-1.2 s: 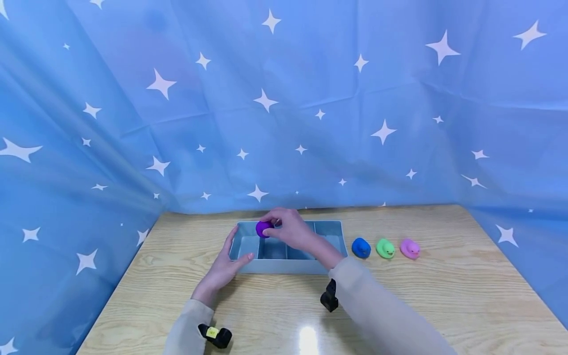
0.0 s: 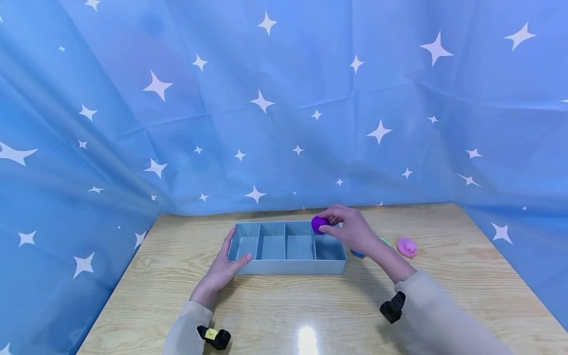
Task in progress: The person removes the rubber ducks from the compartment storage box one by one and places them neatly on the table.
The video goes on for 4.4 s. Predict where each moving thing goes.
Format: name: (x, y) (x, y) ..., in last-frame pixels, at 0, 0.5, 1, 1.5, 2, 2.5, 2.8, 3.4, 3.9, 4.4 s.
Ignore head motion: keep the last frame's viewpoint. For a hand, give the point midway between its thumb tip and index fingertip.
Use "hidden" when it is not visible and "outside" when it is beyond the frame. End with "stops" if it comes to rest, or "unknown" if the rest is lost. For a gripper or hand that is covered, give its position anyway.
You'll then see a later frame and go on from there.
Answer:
purple rubber duck: (319, 225) (347, 226) (373, 229) (399, 231) (420, 238) (430, 241) (434, 242) (432, 246) stops
right hand: (326, 224) (354, 226) (382, 229) (409, 230) (432, 236) (441, 240) (446, 241) (442, 246) stops

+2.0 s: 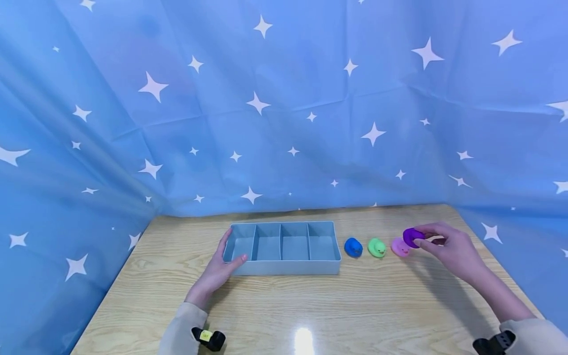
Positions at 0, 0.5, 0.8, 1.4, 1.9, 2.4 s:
purple rubber duck: (413, 238) (423, 241) (426, 242) (425, 246) stops
right hand: (424, 236) (433, 240) (438, 241) (434, 246) stops

